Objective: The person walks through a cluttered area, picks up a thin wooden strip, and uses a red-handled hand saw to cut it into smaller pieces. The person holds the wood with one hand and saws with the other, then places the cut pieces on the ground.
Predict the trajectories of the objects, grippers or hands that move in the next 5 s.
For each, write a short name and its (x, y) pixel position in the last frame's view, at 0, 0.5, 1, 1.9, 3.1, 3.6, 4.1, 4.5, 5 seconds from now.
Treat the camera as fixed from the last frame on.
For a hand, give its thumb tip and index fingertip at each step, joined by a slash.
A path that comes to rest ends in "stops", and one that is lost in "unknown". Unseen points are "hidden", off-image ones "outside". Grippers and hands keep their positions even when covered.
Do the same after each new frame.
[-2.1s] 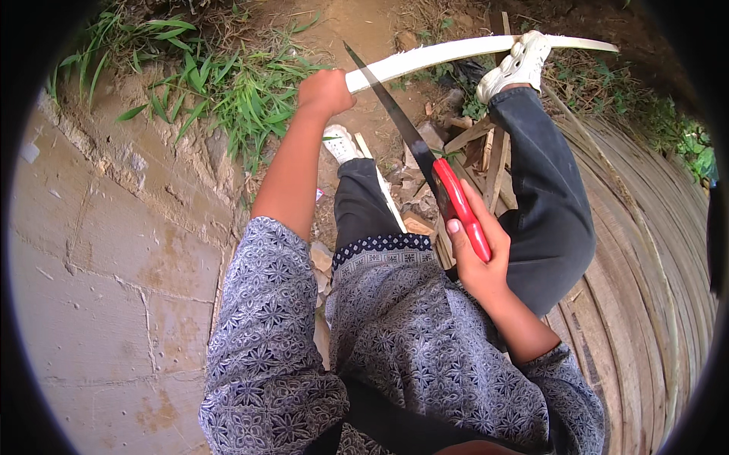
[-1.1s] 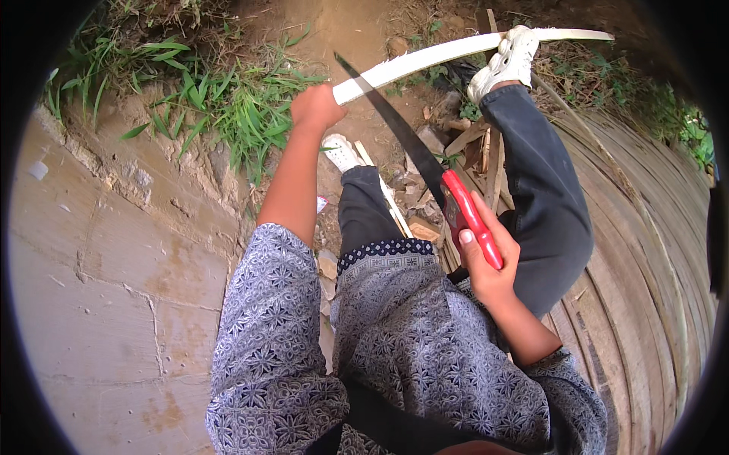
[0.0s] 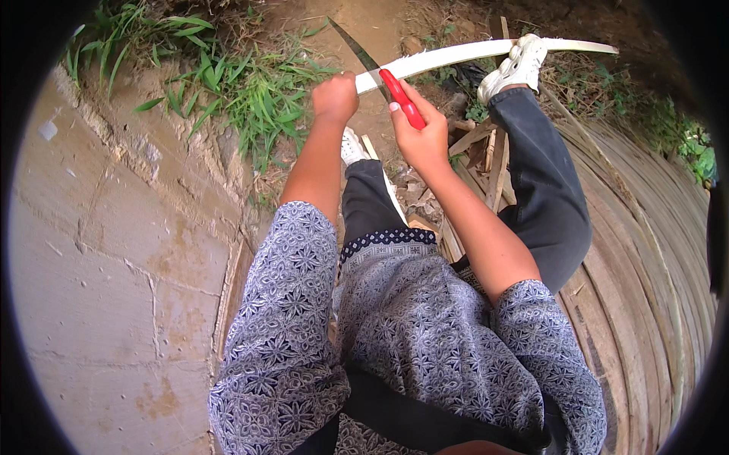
red-handled hand saw: (378, 73) (437, 154) (382, 53) (376, 60) (427, 116) (423, 134) (381, 56) (378, 72) (380, 75)
left hand: (348, 92)/(347, 84) (351, 92)/(348, 82) (356, 89)/(356, 85) (351, 89)/(349, 81) (350, 89)/(350, 83) (348, 95)/(348, 88) (356, 91)/(355, 82) (358, 101)/(351, 87) (361, 102)/(350, 92)
right hand: (394, 105)/(402, 84) (461, 207)/(470, 177) (391, 70)/(397, 52) (391, 87)/(400, 68) (453, 162)/(458, 131) (449, 182)/(454, 153) (400, 72)/(403, 55) (390, 102)/(399, 79) (406, 92)/(402, 76)

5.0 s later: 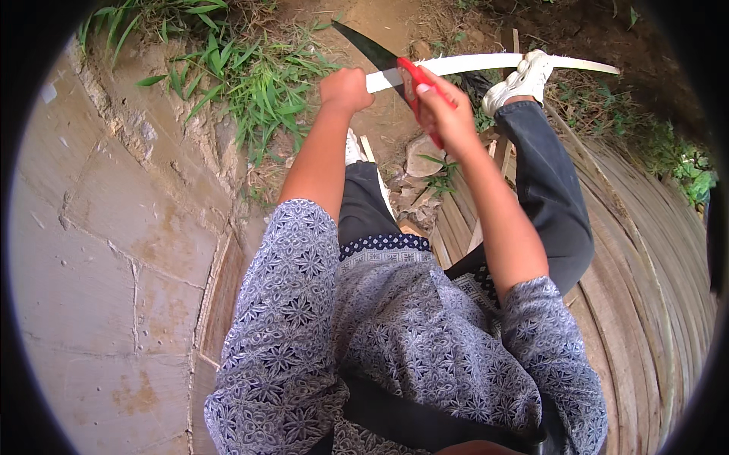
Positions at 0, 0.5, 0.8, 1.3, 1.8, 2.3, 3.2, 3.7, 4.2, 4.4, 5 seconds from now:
red-handled hand saw: (395, 68) (435, 140) (413, 99) (393, 58) (377, 55) (425, 116) (385, 62) (469, 76) (599, 188) (608, 221) (576, 307)
long pale wooden strip: (462, 63) (461, 60) (458, 63) (464, 61) (456, 58) (457, 59) (465, 57) (538, 76) (606, 152) (605, 174) (600, 249)
left hand: (369, 97)/(358, 86) (368, 92)/(360, 82) (365, 95)/(358, 85) (371, 91)/(362, 81) (371, 93)/(353, 87) (371, 90)/(357, 82) (369, 89)/(358, 79) (397, 105)/(392, 90) (509, 181)/(515, 149) (517, 206)/(536, 188) (564, 284)/(557, 245)
right hand: (421, 88)/(416, 72) (461, 194)/(467, 162) (438, 129)/(442, 110) (404, 92)/(409, 75) (388, 73)/(394, 62) (454, 163)/(461, 134) (394, 100)/(405, 77) (476, 125)/(480, 103) (594, 222)/(593, 198) (600, 246)/(600, 225) (556, 329)/(564, 311)

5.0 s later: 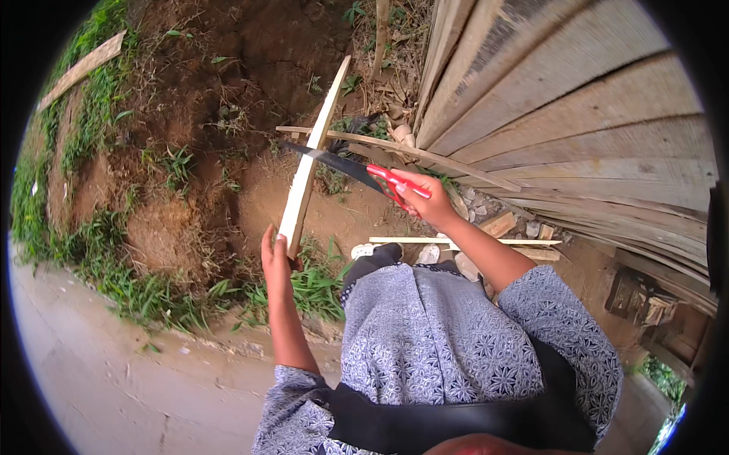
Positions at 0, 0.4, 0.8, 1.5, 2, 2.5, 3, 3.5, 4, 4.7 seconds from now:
red-handled hand saw: (360, 173) (460, 228) (503, 288) (490, 258) (543, 259) (580, 335) (596, 345) (550, 406) (513, 400) (540, 407)
long pale wooden strip: (310, 157) (356, 202) (390, 216) (455, 216) (482, 228) (509, 266) (492, 287) (506, 318) (580, 326) (666, 342)
left hand: (278, 237)/(277, 230) (340, 284)/(356, 280) (384, 277)/(404, 274) (493, 278)/(493, 286) (439, 232)/(441, 240) (479, 207)/(480, 209) (468, 219)/(468, 226) (482, 283)/(482, 282) (585, 325)/(585, 321) (660, 350)/(660, 345)
right hand: (395, 191)/(387, 176) (492, 267)/(489, 242) (507, 296)/(502, 296) (458, 248)/(466, 255) (522, 299)/(531, 282) (552, 382)/(564, 369) (587, 354)/(584, 351) (550, 406)/(541, 398) (522, 404)/(512, 403) (541, 410)/(535, 408)

